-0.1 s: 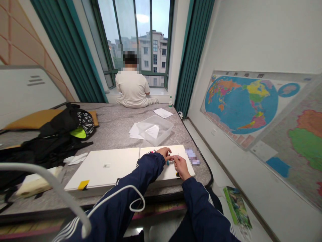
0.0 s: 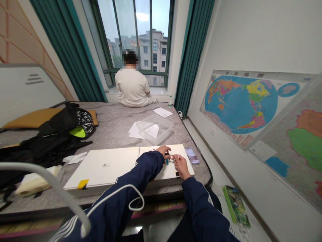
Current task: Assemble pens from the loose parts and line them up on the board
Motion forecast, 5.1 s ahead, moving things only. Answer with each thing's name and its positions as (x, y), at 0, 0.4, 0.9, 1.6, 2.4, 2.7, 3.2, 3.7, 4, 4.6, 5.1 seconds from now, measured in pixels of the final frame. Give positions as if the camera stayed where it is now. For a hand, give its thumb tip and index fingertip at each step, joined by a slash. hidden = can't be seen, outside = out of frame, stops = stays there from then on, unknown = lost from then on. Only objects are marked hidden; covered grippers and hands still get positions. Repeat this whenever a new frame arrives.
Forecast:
black pen barrel: hidden hidden (161, 147) (134, 158) (134, 163) (134, 163) (133, 162) stops
thin pen refill: (177, 157) (177, 157) (179, 156) (176, 158) (145, 158) (145, 158) (142, 159) (141, 159) (140, 159) (135, 162) (135, 161)
left hand: (171, 158)/(171, 151) (170, 161)/(172, 152) (163, 151)/(160, 143) (134, 160)/(133, 155) (136, 164)/(135, 162) (137, 165)/(136, 162) (136, 165)/(135, 162) (135, 162)/(135, 160) (135, 164)/(134, 161) stops
right hand: (175, 155)/(173, 158) (175, 156)/(174, 158) (175, 156)/(174, 158) (172, 158)/(172, 160) (141, 157)/(140, 160) (141, 158)/(140, 160) (138, 158)/(137, 160) unknown

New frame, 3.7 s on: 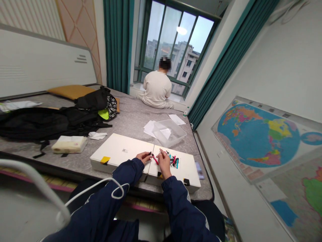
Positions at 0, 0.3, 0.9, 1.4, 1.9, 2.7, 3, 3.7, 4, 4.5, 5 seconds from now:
thin pen refill: (160, 155) (159, 155) (157, 156) (156, 155) (158, 153) (155, 153) (153, 153) (149, 149) stops

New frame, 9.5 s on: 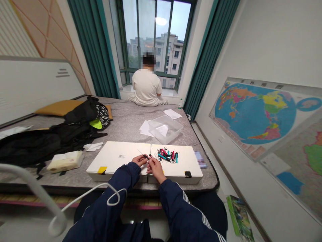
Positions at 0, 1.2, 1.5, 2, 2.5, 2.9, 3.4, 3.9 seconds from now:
right hand: (149, 159)/(148, 163) (148, 160)/(149, 163) (148, 160)/(148, 164) (146, 162)/(145, 166) (145, 164)/(145, 167) (146, 164)/(144, 167) (178, 152)/(175, 151) (179, 161)/(179, 162)

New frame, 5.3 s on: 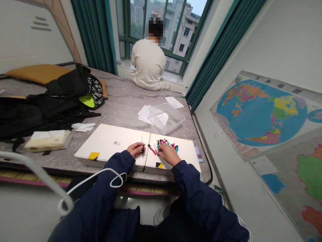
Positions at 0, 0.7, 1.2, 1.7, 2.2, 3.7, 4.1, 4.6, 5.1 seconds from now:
thin pen refill: (142, 141) (140, 141) (137, 142) (133, 144) (134, 146) (134, 145) (134, 145) hidden hidden
thin pen refill: (158, 149) (157, 148) (154, 145) (156, 143) hidden hidden hidden (146, 143) (147, 146)
left hand: (143, 147)/(144, 146) (142, 147)/(142, 146) (145, 147)/(143, 147) (145, 148)/(145, 146) (146, 149)/(146, 149) (146, 149)/(146, 148) (147, 149)/(147, 149) (147, 150)/(147, 149) (148, 151)/(147, 152)
right hand: (160, 153)/(159, 151) (161, 153)/(159, 150) (156, 150)/(155, 147) (155, 141)/(154, 140) (156, 139)/(156, 137) (157, 147)/(156, 146) (156, 147)/(156, 145) (148, 142)/(146, 142) (146, 145)/(145, 145)

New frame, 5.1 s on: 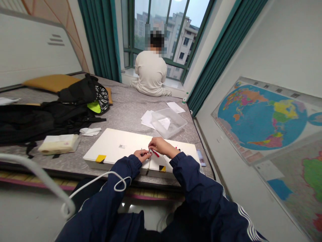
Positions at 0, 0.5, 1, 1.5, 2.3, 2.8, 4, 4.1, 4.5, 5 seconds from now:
right hand: (150, 148)/(149, 148) (152, 143)/(153, 142) (155, 148)/(154, 147) (151, 143)/(149, 142) (150, 150)/(149, 147) (154, 151)/(152, 148) (150, 157)/(148, 156) (151, 156)/(149, 156) (151, 155)/(151, 155) (154, 156)/(155, 153)

